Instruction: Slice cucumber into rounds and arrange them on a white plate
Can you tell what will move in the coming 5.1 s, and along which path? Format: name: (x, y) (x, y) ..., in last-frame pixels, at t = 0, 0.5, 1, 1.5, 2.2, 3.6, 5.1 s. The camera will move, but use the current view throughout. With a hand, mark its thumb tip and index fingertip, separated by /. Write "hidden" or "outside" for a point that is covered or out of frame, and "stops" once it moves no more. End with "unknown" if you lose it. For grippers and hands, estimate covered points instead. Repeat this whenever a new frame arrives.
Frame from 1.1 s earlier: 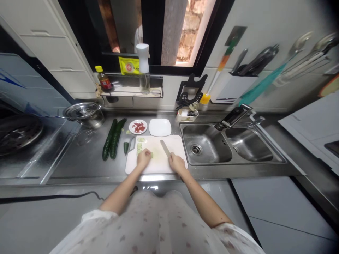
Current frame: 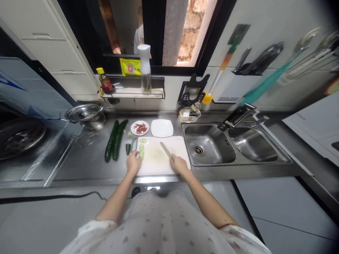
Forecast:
small kitchen knife: (166, 150) (166, 150) (166, 150) (166, 150) (166, 149) (163, 160) (161, 159)
cucumber slice: (144, 140) (144, 140) (144, 141) (149, 143) (154, 153) stops
left hand: (139, 156)/(139, 153) (143, 144)/(142, 141) (143, 143)/(142, 140) (147, 143)/(147, 141) (152, 149)/(155, 149) (151, 151)/(150, 149) (150, 151)/(150, 149)
right hand: (172, 158)/(172, 158) (172, 158)/(172, 158) (171, 158)/(172, 158) (172, 158)/(172, 158) (171, 158)/(171, 158) (170, 167)/(170, 168) (168, 165)/(167, 165)

